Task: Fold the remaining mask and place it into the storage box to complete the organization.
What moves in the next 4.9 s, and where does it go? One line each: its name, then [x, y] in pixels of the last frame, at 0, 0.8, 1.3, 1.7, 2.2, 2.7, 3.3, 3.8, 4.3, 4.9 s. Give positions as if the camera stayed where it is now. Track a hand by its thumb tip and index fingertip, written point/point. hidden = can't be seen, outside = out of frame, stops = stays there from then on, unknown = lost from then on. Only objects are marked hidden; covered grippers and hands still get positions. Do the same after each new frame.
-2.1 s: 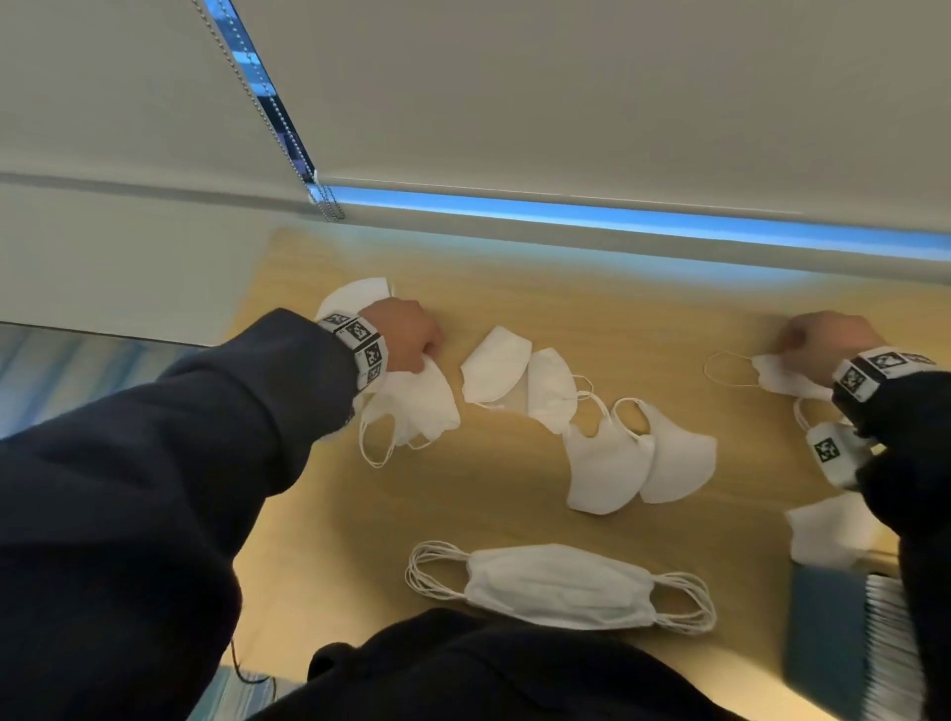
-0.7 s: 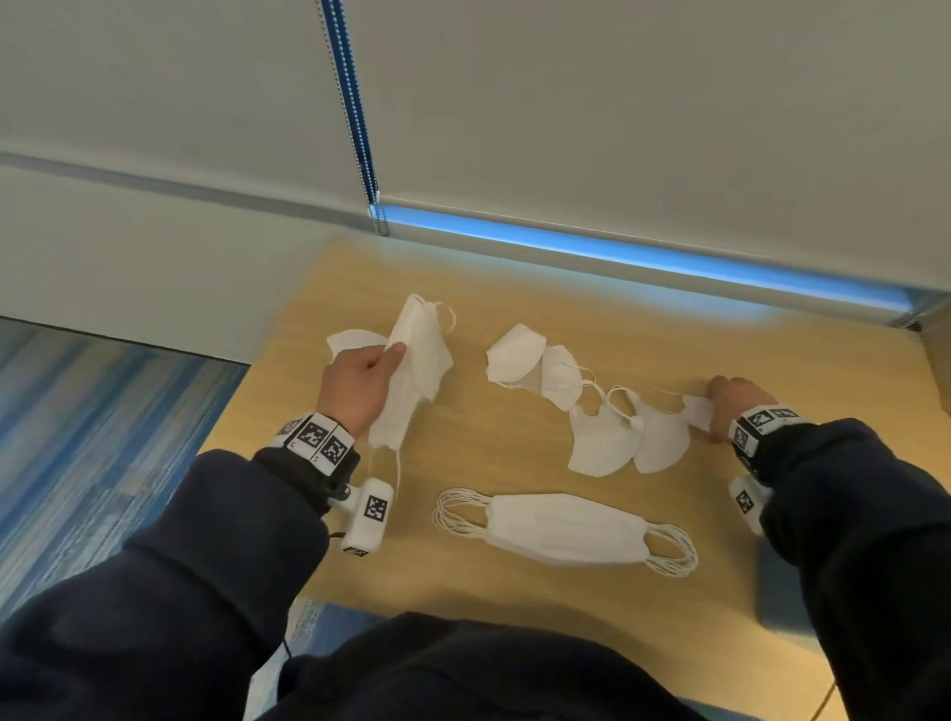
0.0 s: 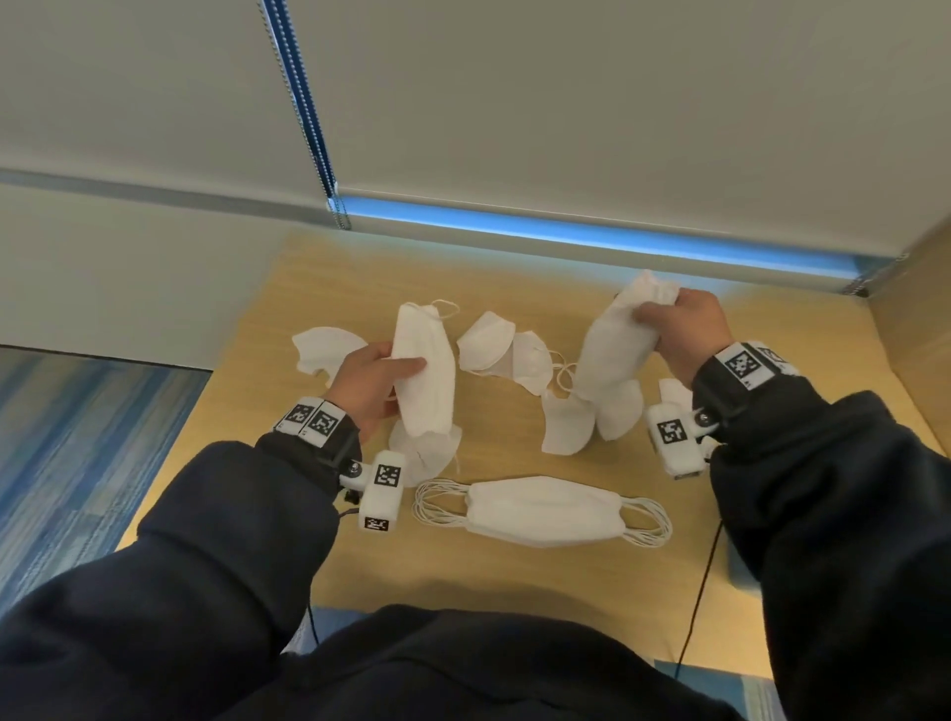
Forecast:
long white fish-shaped mask: [423, 372] [501, 388] [520, 376] [527, 381] [554, 446] [565, 461] [663, 464] [709, 397] [529, 446] [547, 507]
long white fish-shaped mask: [620, 336] [562, 376] [576, 360] [568, 374] [564, 443] [568, 464] [663, 468] [709, 400] [529, 449] hidden
left hand: [420, 364]/[416, 353] [505, 386]/[511, 377] [512, 379]/[510, 368] [525, 391]/[520, 377] [549, 445]/[536, 393] [506, 475]/[511, 474] [571, 497]/[573, 436] [598, 453]/[599, 447] [372, 393]/[359, 413] [445, 471]/[437, 482]
right hand: [634, 311]/[633, 299] [579, 423]/[552, 398] [570, 413]/[580, 375] [570, 413]/[554, 390] [571, 418]/[571, 389] [674, 365]/[701, 380] [704, 359]/[740, 375] [835, 270]/[887, 294] [682, 462]/[674, 437] [658, 508]/[651, 492]

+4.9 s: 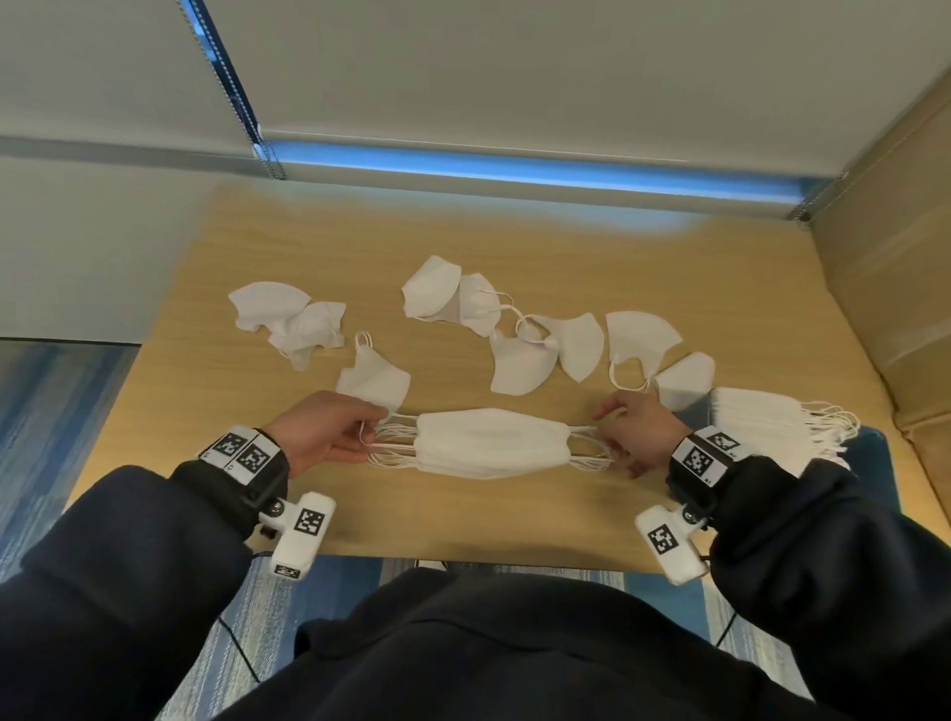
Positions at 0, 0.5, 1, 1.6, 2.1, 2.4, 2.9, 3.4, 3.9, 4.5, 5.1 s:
stack of long white masks: [492, 446] [487, 449] [483, 446] [494, 431] [491, 418] [501, 416] [466, 401] [414, 398] [401, 332] [487, 179] [665, 302]
left hand: [388, 414]/[381, 425] [444, 482]/[468, 432] [444, 473]/[475, 404] [464, 439]/[469, 409] [471, 433]/[468, 396] [500, 429]/[499, 396] [485, 419]/[495, 383] [438, 415]/[438, 405] [434, 350]/[437, 332] [510, 210]/[500, 190] [654, 311]/[643, 299]
right hand: [600, 433]/[594, 420] [530, 483]/[497, 407] [535, 474]/[518, 422] [513, 459]/[517, 416] [508, 440]/[508, 406] [504, 434]/[501, 403] [525, 398]/[533, 390] [570, 345]/[539, 328] [493, 237]/[504, 251] [520, 272]/[528, 184] [624, 232]/[604, 195]

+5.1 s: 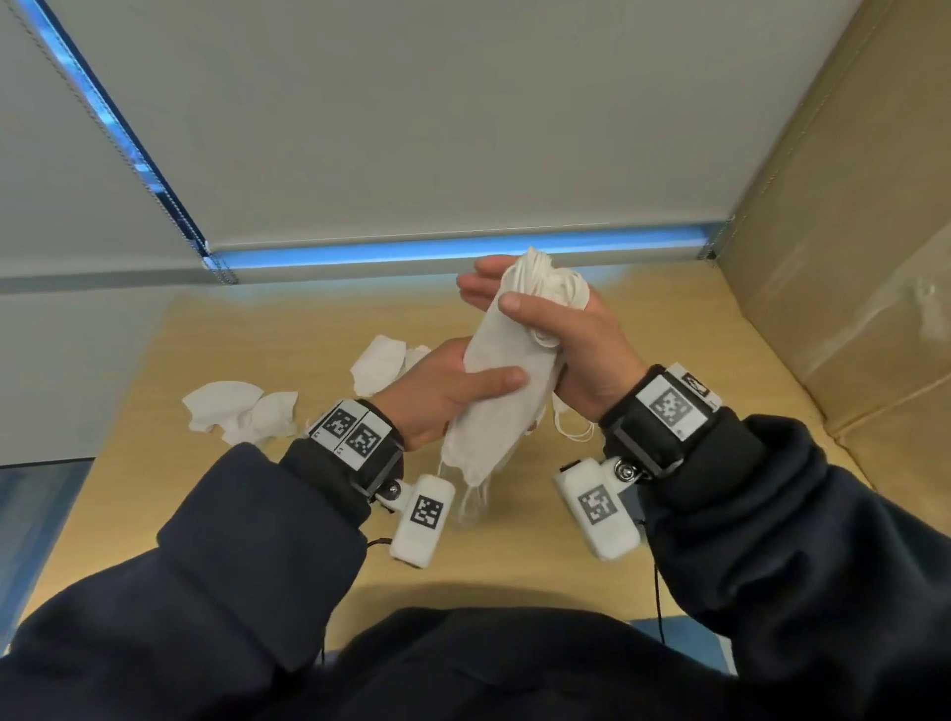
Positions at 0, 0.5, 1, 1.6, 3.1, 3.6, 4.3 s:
stack of long white masks: [505, 372] [645, 366] [613, 363] [636, 421] [681, 398] [705, 422] [697, 462]
left hand: [534, 372]/[539, 358] [480, 398]/[490, 409] [530, 398]/[555, 401] [606, 458]/[622, 412] [678, 442]/[658, 392] [667, 452]/[656, 429] [640, 448]/[655, 435]
right hand: [498, 308]/[485, 277] [686, 322]/[707, 306] [621, 338]/[629, 301] [648, 357]/[648, 334] [685, 558]/[645, 459] [687, 562]/[647, 458] [742, 455]/[728, 446]

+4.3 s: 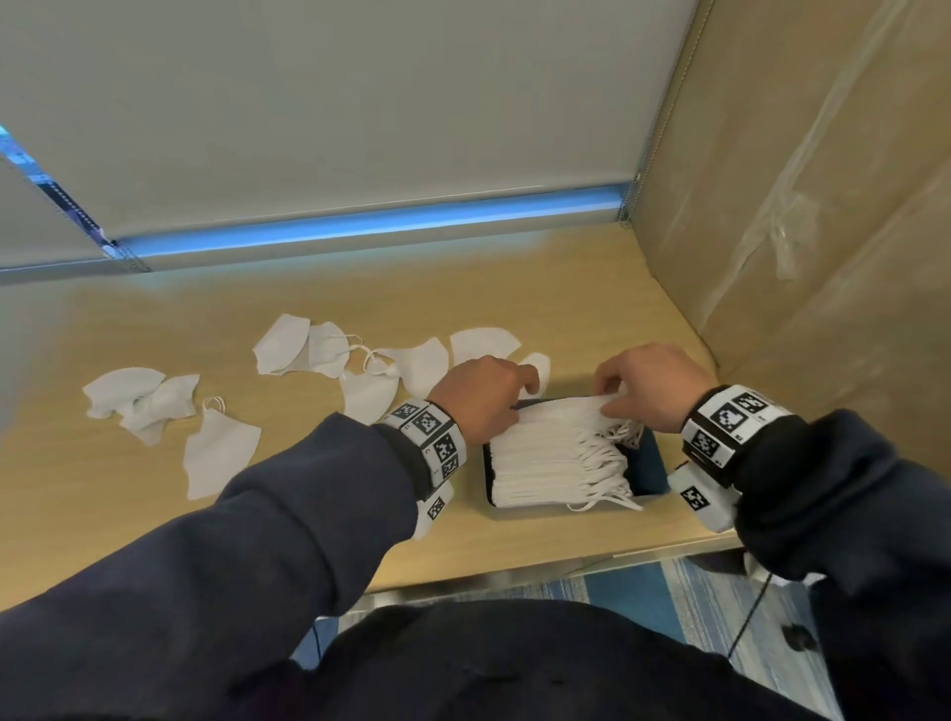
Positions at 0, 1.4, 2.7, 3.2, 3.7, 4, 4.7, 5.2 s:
blue storage box of masks: [574, 458] [509, 453] [486, 448] [630, 428] [663, 417] stops
white folded mask: [218, 452] [218, 452] [218, 452] [218, 452] [218, 452] [217, 449] [198, 408] [213, 413]
white folded mask: [367, 394] [367, 394] [367, 394] [367, 394] [367, 394] [347, 399] [283, 379] [213, 417]
left hand: [510, 403]/[528, 391] [456, 391]/[446, 421] [429, 415]/[404, 376] [542, 379]/[545, 401] [337, 395]/[340, 392] [198, 465]/[206, 458] [182, 417]/[182, 409] [196, 405]/[201, 398]
right hand: [605, 404]/[596, 396] [507, 419]/[494, 441] [572, 385]/[556, 411] [705, 382]/[688, 404] [450, 332]/[442, 323] [378, 409]/[355, 405] [298, 376]/[297, 369] [225, 377]/[208, 391]

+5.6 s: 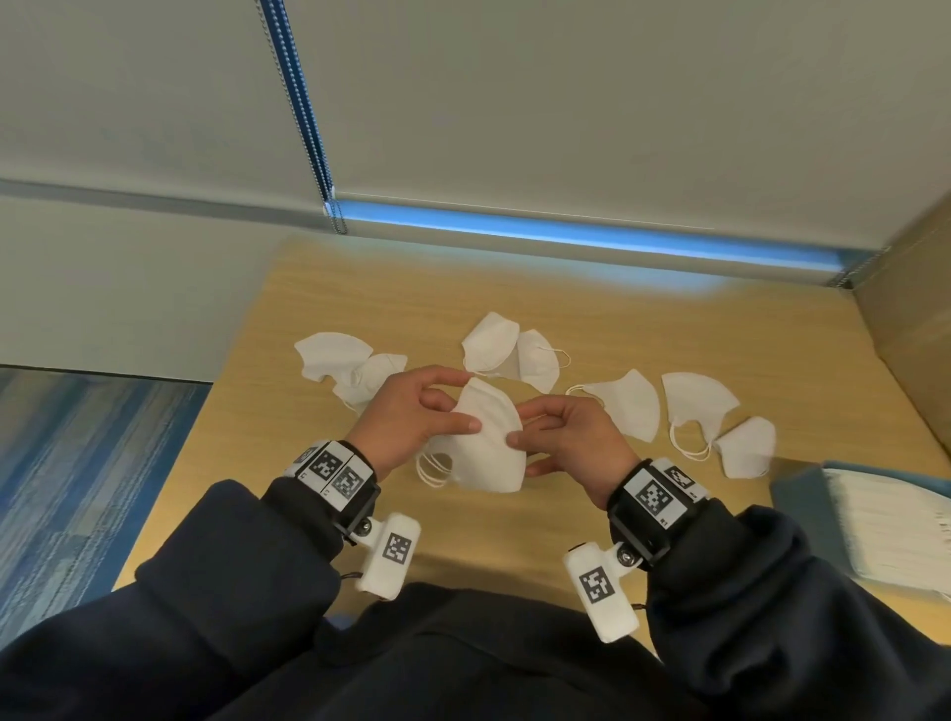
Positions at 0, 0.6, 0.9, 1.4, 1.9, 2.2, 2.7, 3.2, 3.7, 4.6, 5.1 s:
white folded mask: [484, 437] [481, 451] [477, 462] [492, 502] [491, 516] stops
white folded mask: [492, 442] [487, 454] [484, 462] [493, 501] [491, 516] stops
white folded mask: [629, 403] [629, 403] [629, 403] [629, 403] [624, 403] [586, 430] [584, 417] [566, 379] [537, 407] [524, 438] [512, 436]
creased white folded mask: [373, 376] [373, 376] [373, 376] [373, 376] [385, 376] [402, 421] [398, 427] [445, 316] [523, 393] [513, 430] [505, 431]
left hand: [480, 426]/[474, 387] [477, 421]/[460, 422] [477, 428]/[459, 425] [444, 492]/[442, 469] [381, 392]/[380, 371] [401, 419]/[398, 414] [376, 415]/[381, 394] [434, 311]/[430, 307] [503, 380]/[498, 363] [503, 415]/[498, 400] [506, 410]/[500, 394]
right hand: [509, 439]/[509, 426] [507, 443]/[511, 441] [509, 440]/[511, 441] [531, 487]/[536, 480] [635, 408]/[656, 402] [608, 426]/[605, 409] [600, 409]/[602, 409] [583, 383]/[579, 380] [549, 408]/[540, 399] [510, 435]/[515, 416] [533, 413]/[519, 413]

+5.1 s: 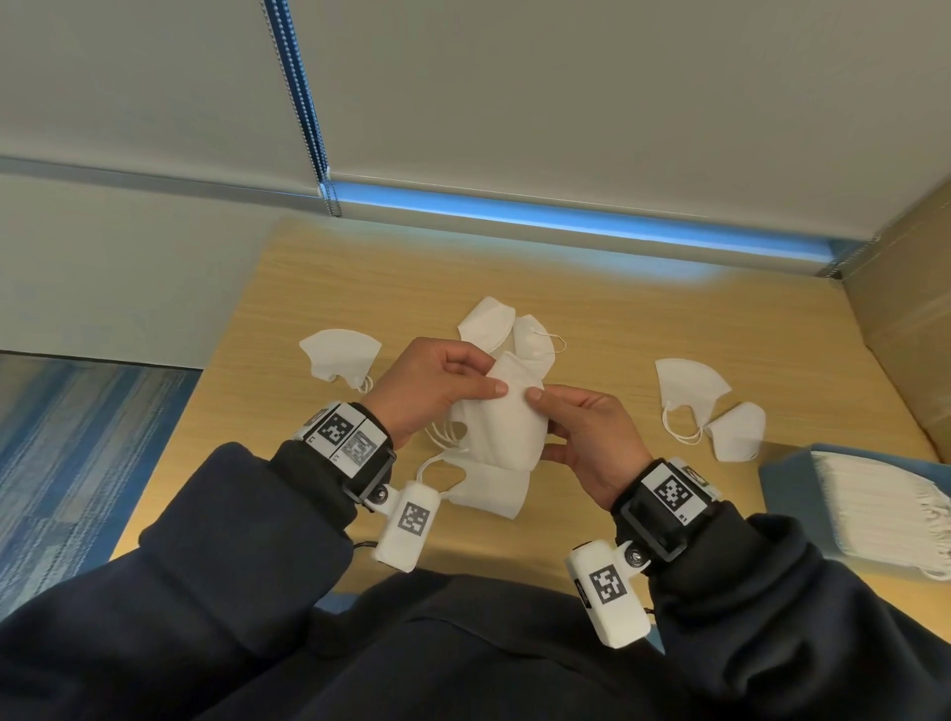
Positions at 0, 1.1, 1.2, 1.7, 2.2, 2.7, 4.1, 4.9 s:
white folded mask: [508, 416] [510, 432] [501, 453] [492, 471] stops
creased white folded mask: [502, 410] [504, 427] [498, 449] [492, 471] stops
white folded mask: [340, 354] [340, 354] [340, 354] [340, 354] [340, 354] [340, 354] [374, 340] [419, 336]
white folded mask: [532, 342] [532, 342] [532, 342] [532, 342] [532, 342] [532, 342] [522, 378] [531, 375]
left hand: [503, 389]/[497, 374] [460, 448]/[465, 428] [441, 452]/[445, 431] [427, 463]/[421, 445] [430, 467]/[424, 447] [445, 456]/[435, 433] [363, 357]/[356, 351] [412, 362]/[416, 356]
right hand: [530, 392]/[516, 392] [539, 415]/[537, 412] [535, 438]/[532, 436] [523, 465]/[531, 460] [520, 467]/[529, 458] [523, 455]/[537, 452] [574, 391]/[551, 386] [548, 365]/[544, 356]

